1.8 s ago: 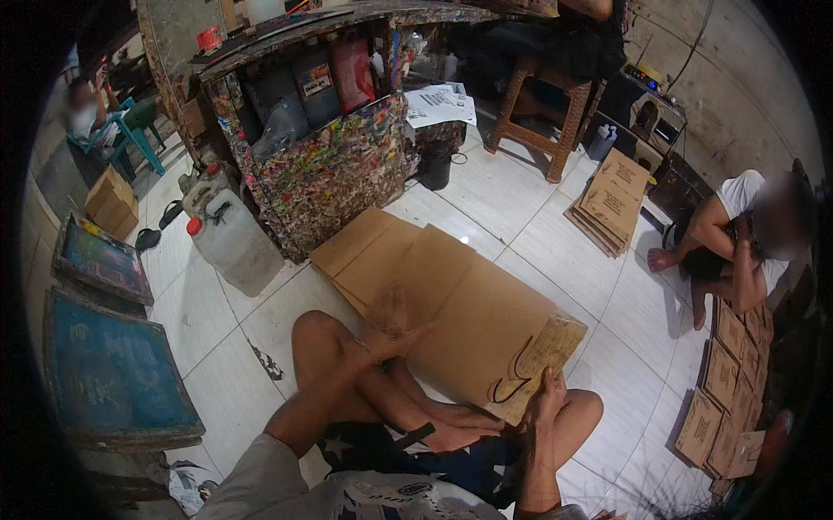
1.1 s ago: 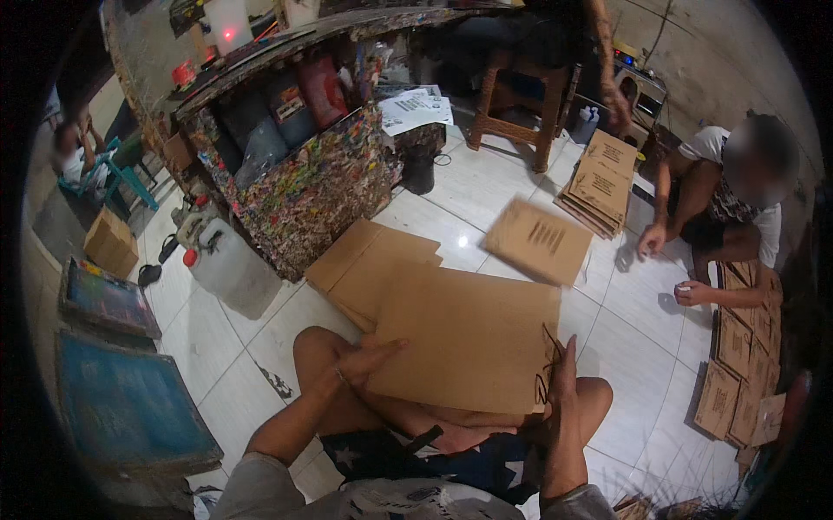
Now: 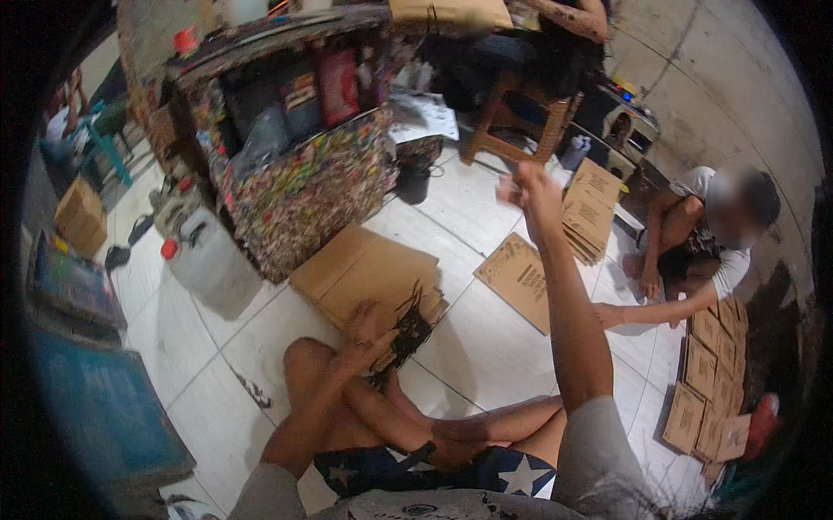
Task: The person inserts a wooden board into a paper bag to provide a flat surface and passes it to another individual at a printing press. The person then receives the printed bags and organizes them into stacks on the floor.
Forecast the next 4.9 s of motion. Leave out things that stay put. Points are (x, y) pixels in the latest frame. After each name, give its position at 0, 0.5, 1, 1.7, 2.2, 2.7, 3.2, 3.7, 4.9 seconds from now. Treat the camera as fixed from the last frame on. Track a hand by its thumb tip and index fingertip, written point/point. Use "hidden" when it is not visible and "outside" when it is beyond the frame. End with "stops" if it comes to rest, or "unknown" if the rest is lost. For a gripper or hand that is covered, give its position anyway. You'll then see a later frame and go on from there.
brown paper bag with black handles: (377, 286) (394, 291) (455, 351) (434, 346) (450, 336) (439, 329) (414, 310) (415, 305) (398, 326)
wooden board with yellow stain: hidden hidden hidden hidden hidden (614, 284) (614, 284) (523, 337) (512, 354)
left hand: (389, 329)/(379, 309) (408, 315)/(402, 306) (476, 419)/(487, 392) (387, 342)/(386, 327) (410, 356)/(404, 347) (403, 358)/(398, 345) (379, 338)/(375, 338) (381, 332)/(375, 334) (421, 351)/(414, 348)
right hand: (524, 174)/(516, 175) (477, 381)/(475, 380) (424, 361)/(419, 352) (440, 352)/(436, 351) (434, 390)/(450, 366) (413, 394)/(420, 371) (489, 368)/(509, 350) (508, 362)/(523, 350) (576, 330)/(572, 322)

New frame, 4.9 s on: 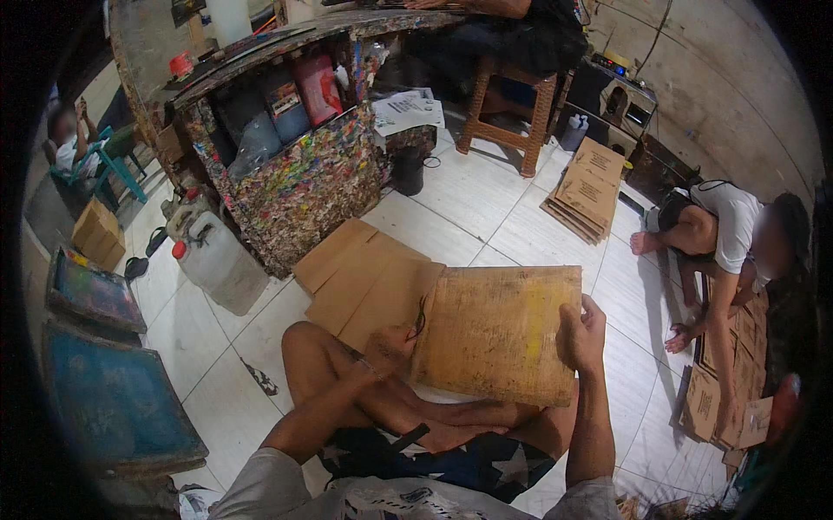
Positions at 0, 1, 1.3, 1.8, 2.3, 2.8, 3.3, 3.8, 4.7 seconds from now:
brown paper bag with black handles: (377, 305) (444, 328) (447, 319) (440, 341) (439, 360) (429, 358) (419, 290) (424, 76) hidden
brown paper bag with black handles: hidden hidden hidden hidden (367, 272) (367, 272) (367, 272) (367, 272) (385, 284)
wooden board with yellow stain: (497, 334) (517, 347) (524, 345) (540, 350) (544, 354) hidden hidden hidden hidden
left hand: (414, 336)/(408, 333) (402, 315)/(366, 284) (410, 309)/(369, 278) (363, 291)/(365, 295) (367, 331)/(382, 330) (379, 355)/(382, 334) (340, 310)/(347, 289) (335, 297)/(348, 293) (385, 301)/(383, 302)
right hand: (566, 308)/(563, 300) (518, 339)/(514, 330) (526, 335)/(521, 328) (538, 341)/(533, 331) (540, 352)/(533, 344) (521, 342)/(510, 338) (494, 306)/(495, 291) (495, 89)/(496, 86) (443, 370)/(442, 364)

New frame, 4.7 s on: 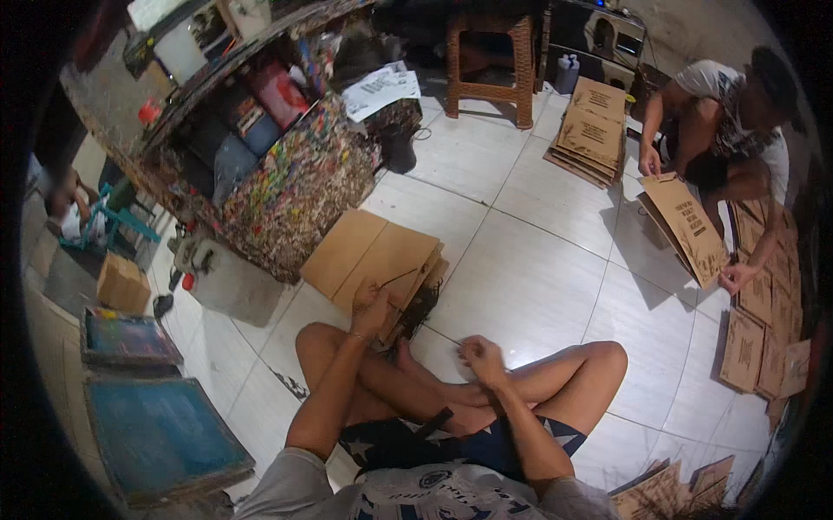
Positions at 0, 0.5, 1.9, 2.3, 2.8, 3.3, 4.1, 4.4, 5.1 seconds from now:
brown paper bag with black handles: (388, 270) (382, 305) (369, 271) (372, 280) (371, 285) (398, 291) (437, 308) (424, 297) (382, 225)
worn brown wooden board: hidden (584, 231) (524, 266) (492, 342) (469, 326) (465, 304) (528, 307) hidden hidden
left hand: (390, 288)/(390, 289) (363, 305)/(365, 292) (381, 299)/(370, 296) (406, 313)/(404, 308) (412, 323)/(416, 312) (460, 346)/(463, 317) (368, 301)/(381, 300) (369, 302)/(372, 288) (317, 267)/(323, 259)
right hand: (463, 348)/(463, 341) (414, 310)/(410, 299) (563, 288)/(565, 279) (588, 351)/(584, 315) (546, 341)/(552, 315) (470, 333)/(473, 322) (526, 330)/(522, 316) (509, 306)/(505, 316) (461, 250)/(462, 239)

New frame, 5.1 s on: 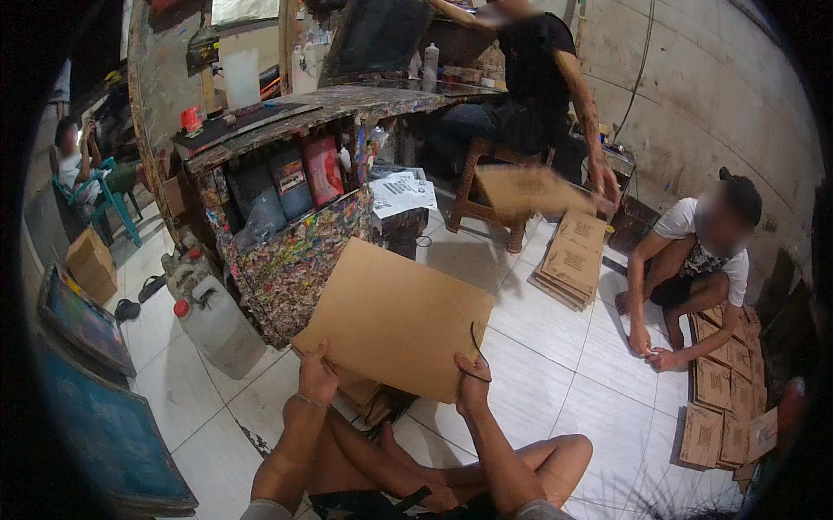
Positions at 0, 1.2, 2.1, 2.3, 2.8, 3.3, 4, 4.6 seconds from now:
brown paper bag with black handles: hidden (369, 354) (377, 375) (377, 380) (389, 376) (386, 380) (390, 374) (384, 369)
wooden board with yellow stain: hidden hidden hidden hidden hidden (557, 358) (544, 384) (532, 381)
left hand: (324, 342)/(329, 336) (380, 400)/(364, 382) (356, 378)/(335, 357) (348, 377)/(340, 359) (333, 333)/(337, 344) (358, 367)/(353, 347) (391, 405)/(388, 392) (388, 392)/(381, 392)
right hand: (460, 353)/(459, 344) (453, 345)/(447, 349) (403, 415)/(402, 420) (397, 425)/(397, 430) (412, 429)/(415, 436) (395, 424)/(396, 431) (548, 393)/(559, 390) (553, 389)/(552, 389)

